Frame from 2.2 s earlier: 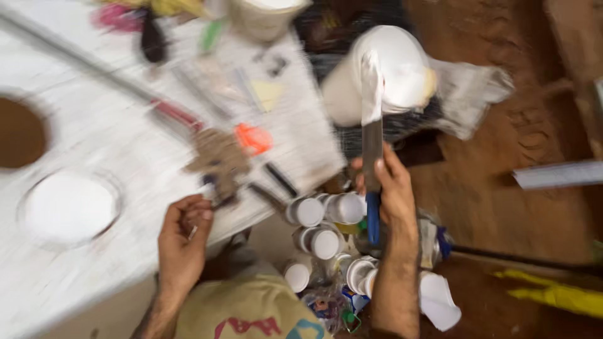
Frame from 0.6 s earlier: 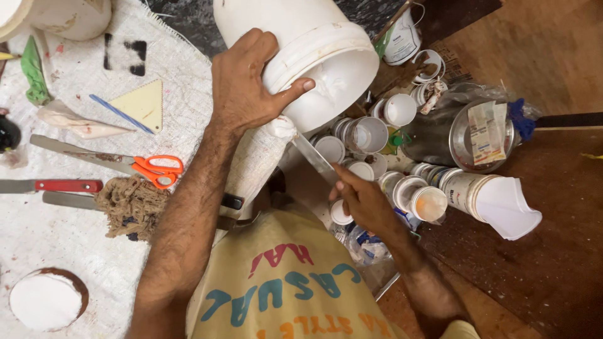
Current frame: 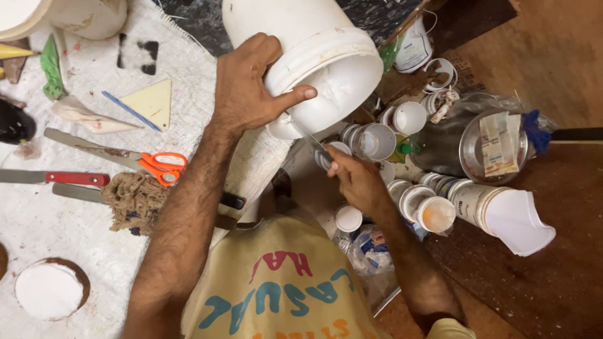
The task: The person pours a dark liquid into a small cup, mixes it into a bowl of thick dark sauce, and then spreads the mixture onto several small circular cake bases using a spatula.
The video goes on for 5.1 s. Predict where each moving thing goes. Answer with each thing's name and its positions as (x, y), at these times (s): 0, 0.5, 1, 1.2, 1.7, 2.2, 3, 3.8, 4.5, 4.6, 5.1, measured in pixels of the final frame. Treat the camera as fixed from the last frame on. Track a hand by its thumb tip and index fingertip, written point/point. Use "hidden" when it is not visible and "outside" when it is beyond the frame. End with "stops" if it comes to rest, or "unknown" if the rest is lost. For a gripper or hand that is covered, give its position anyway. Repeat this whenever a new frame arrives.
blue-handled icing spatula: (328, 160) (352, 199) (188, 194) (83, 249) (89, 248) (69, 235) (99, 234) (102, 246) (117, 259) (94, 243) (94, 226)
stacked white buckets of cream: (306, 57) (284, 8) outside stops
left hand: (317, 95)/(274, 66) (220, 16)/(221, 42) (102, 268)/(102, 259) (39, 333)/(23, 335) (38, 338)/outside (36, 336)/outside (43, 330)/outside (46, 321)/(16, 337) (45, 324)/outside (49, 322)/(18, 337) (51, 318)/outside
right hand: (335, 160)/(328, 140) (360, 227)/(346, 210) (177, 278)/(148, 251) (64, 320)/(19, 322) (73, 293)/(58, 282) (53, 284)/(16, 279) (84, 274)/(61, 272) (71, 289)/(46, 296) (78, 308)/(50, 312) (72, 287)/(47, 288) (70, 270)/(43, 274)

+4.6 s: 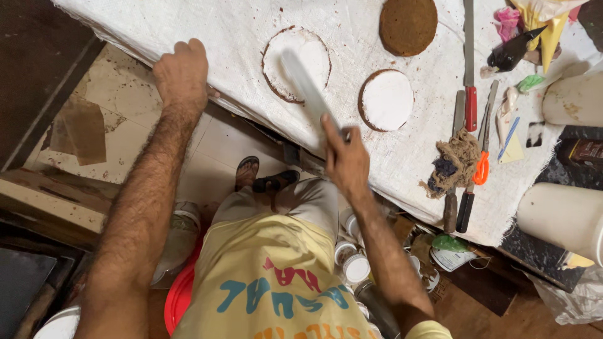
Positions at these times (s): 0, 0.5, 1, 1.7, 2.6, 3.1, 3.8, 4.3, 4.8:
blue-handled icing spatula: (324, 121) (342, 115) (325, 131) (356, 102) (347, 142) outside outside stops
left hand: (209, 90)/(188, 65) (214, 91)/(185, 68) (195, 72)/(187, 63) (200, 78)/(186, 59) (193, 78)/(184, 63) (292, 139)/(285, 121) (294, 233)/(282, 229) (295, 211)/(282, 208) (304, 210)/(291, 208)
right hand: (330, 141)/(324, 119) (336, 129)/(326, 106) (328, 145)/(322, 122) (344, 129)/(345, 103) (333, 166)/(323, 135) (594, 226)/outside (463, 279)/(468, 267) (457, 252)/(474, 247) (461, 231)/(475, 227)

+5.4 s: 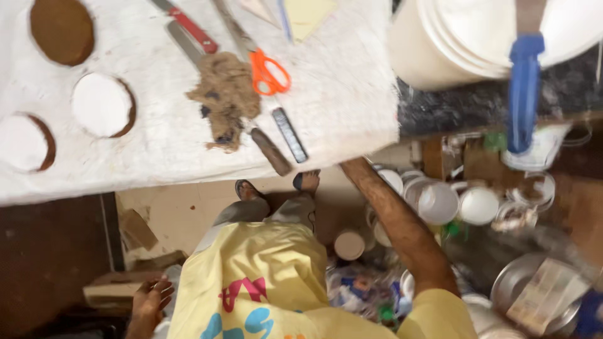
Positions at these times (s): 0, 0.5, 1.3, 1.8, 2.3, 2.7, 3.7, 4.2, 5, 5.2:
left hand: (170, 270)/(168, 272) (181, 291)/(180, 294) (167, 296)/(166, 297) (167, 295)/(167, 296) (161, 277)/(161, 276) (155, 257)/(155, 256) (100, 131)/(126, 137) (102, 133)/(126, 140) (113, 133)/(133, 139) (113, 133)/(134, 139)
right hand: (321, 136)/(324, 125) (325, 139)/(327, 130) (346, 137)/(348, 129) (329, 133)/(330, 126) (309, 166)/(310, 159) (298, 170)/(300, 163) (302, 119)/(305, 114) (297, 122)/(298, 118) unknown

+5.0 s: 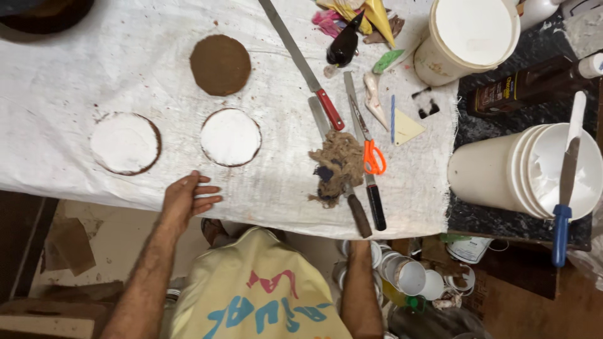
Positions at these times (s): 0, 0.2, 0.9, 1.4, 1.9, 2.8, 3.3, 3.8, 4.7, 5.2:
handful of chocolate chips: hidden hidden hidden (286, 172) (235, 137) (226, 143) (229, 125) (242, 154) (217, 145) (230, 152)
left hand: (195, 171)/(208, 181) (197, 172)/(210, 182) (192, 174)/(206, 183) (192, 178)/(207, 187) (191, 179)/(206, 186) stops

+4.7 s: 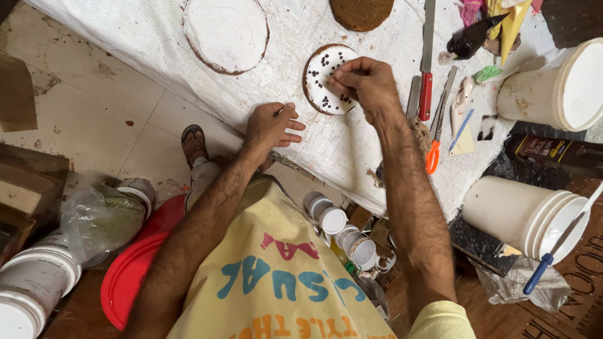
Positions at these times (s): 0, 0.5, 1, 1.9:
handful of chocolate chips: (334, 81) (342, 94) (345, 87) (334, 91)
left hand: (291, 106)/(296, 118) (291, 106)/(295, 119) (291, 107)/(295, 120) (305, 111)/(309, 122)
right hand: (342, 73)/(340, 69) (353, 96)/(348, 89) (358, 84)/(355, 77) (295, 28)/(291, 24)

